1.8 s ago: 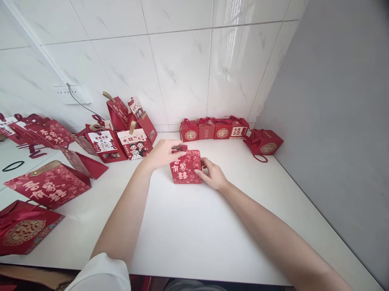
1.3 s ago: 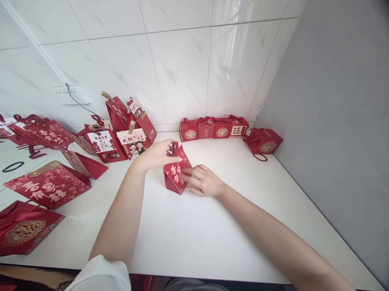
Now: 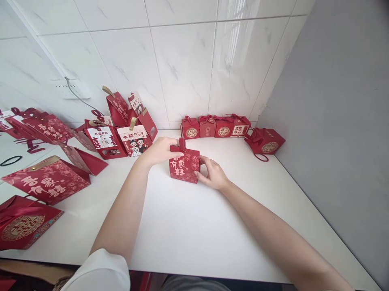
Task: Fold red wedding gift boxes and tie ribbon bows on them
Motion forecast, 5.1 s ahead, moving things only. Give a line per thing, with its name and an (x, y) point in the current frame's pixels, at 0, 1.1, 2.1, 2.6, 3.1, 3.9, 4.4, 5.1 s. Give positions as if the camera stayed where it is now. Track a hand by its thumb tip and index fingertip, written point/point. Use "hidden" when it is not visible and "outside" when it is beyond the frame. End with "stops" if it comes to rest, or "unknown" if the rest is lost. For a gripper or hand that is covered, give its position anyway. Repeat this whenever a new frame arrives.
red floral triangular gift box: (184, 166) (195, 154) (199, 153) (195, 143) (200, 148) (199, 154) stops
left hand: (184, 154)/(186, 151) (191, 153)/(189, 145) (192, 159)/(192, 155) (184, 147)/(191, 151) (190, 153)/(191, 146) (194, 160)/(193, 151) (196, 161)/(194, 151) (196, 163)/(194, 151)
right hand: (196, 173)/(197, 158) (206, 158)/(210, 147) (207, 157)/(205, 156) (203, 165)/(206, 151) (206, 160)/(209, 151) (208, 157)/(207, 151) (208, 160)/(207, 151) (207, 163)/(207, 151)

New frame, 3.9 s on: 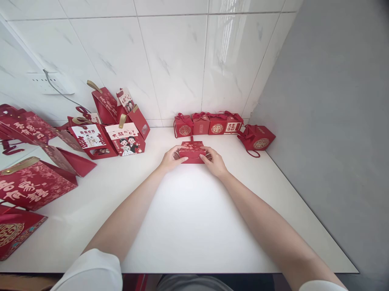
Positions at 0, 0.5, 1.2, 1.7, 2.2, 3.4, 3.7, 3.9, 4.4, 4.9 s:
left hand: (188, 159)/(186, 149) (189, 160)/(188, 150) (189, 162)/(187, 149) (189, 162)/(187, 150) (189, 162)/(186, 150) (184, 154)/(184, 154) (188, 165)/(187, 163) (184, 156)/(185, 149) (190, 158)/(186, 143) (190, 158)/(186, 142)
right hand: (202, 155)/(201, 149) (201, 158)/(200, 149) (200, 161)/(201, 149) (200, 161)/(201, 151) (198, 162)/(193, 150) (202, 157)/(201, 145) stops

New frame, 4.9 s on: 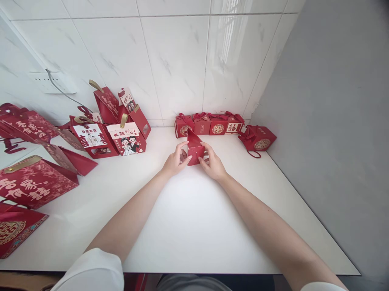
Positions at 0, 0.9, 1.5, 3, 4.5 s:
left hand: (191, 158)/(187, 142) (176, 145)/(179, 153) (182, 151)/(181, 150) (188, 157)/(188, 157) (191, 164)/(192, 158)
right hand: (201, 159)/(202, 142) (204, 153)/(204, 143) (204, 155)/(209, 142) (200, 157)/(197, 145) (208, 154)/(208, 147)

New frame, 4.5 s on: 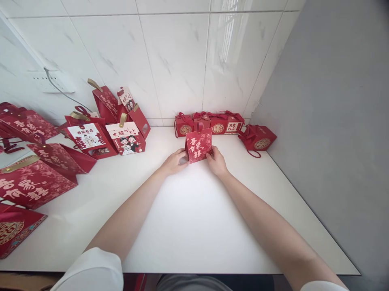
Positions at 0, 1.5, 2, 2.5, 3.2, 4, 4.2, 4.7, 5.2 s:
red floral triangular gift box: (199, 145) (196, 145) (199, 146) (197, 147) (198, 146) (198, 146) (198, 146) (191, 149) (193, 151)
left hand: (191, 163)/(192, 157) (187, 157)/(187, 157) (193, 161)/(196, 146) (192, 159)/(195, 143) (191, 156)/(192, 143) (191, 156)/(192, 144) (191, 156)/(193, 144) (182, 148)/(182, 149) (178, 149)/(180, 152)
right hand: (208, 153)/(208, 147) (198, 158)/(207, 143) (195, 162)/(208, 139) (204, 152)/(200, 145) (206, 151)/(199, 146) (206, 151)/(199, 146) (206, 151)/(199, 146) (204, 152)/(202, 152) (198, 162)/(204, 150)

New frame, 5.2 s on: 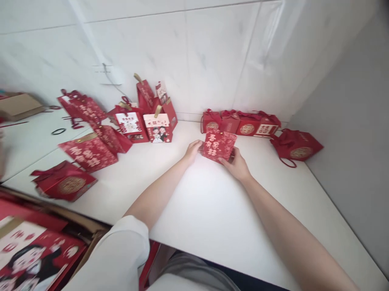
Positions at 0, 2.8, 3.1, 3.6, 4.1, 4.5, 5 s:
cartoon couple gift box with pink flap and gold strap: (158, 128) (158, 128) (158, 128) (154, 126) (189, 138) (221, 149) (217, 146)
left hand: (203, 142)/(204, 145) (205, 151)/(207, 152) (180, 136)/(163, 133) (168, 131)/(141, 131) unknown

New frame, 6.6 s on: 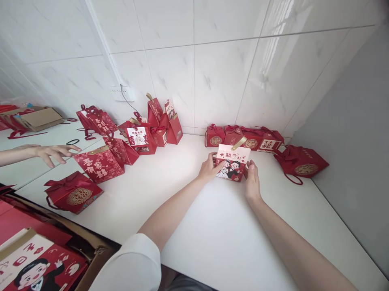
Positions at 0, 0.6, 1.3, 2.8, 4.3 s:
cartoon couple gift box with pink flap and gold strap: (232, 162) (228, 158) (230, 156) (228, 154) (226, 158)
left hand: (225, 163)/(218, 154) (217, 157)/(218, 159) (222, 167)/(221, 157) (218, 156)/(220, 155) (214, 152)/(219, 154)
right hand: (251, 167)/(250, 159) (241, 164)/(237, 165) (243, 163)/(241, 163) (240, 162)/(238, 156) (235, 165)/(233, 159)

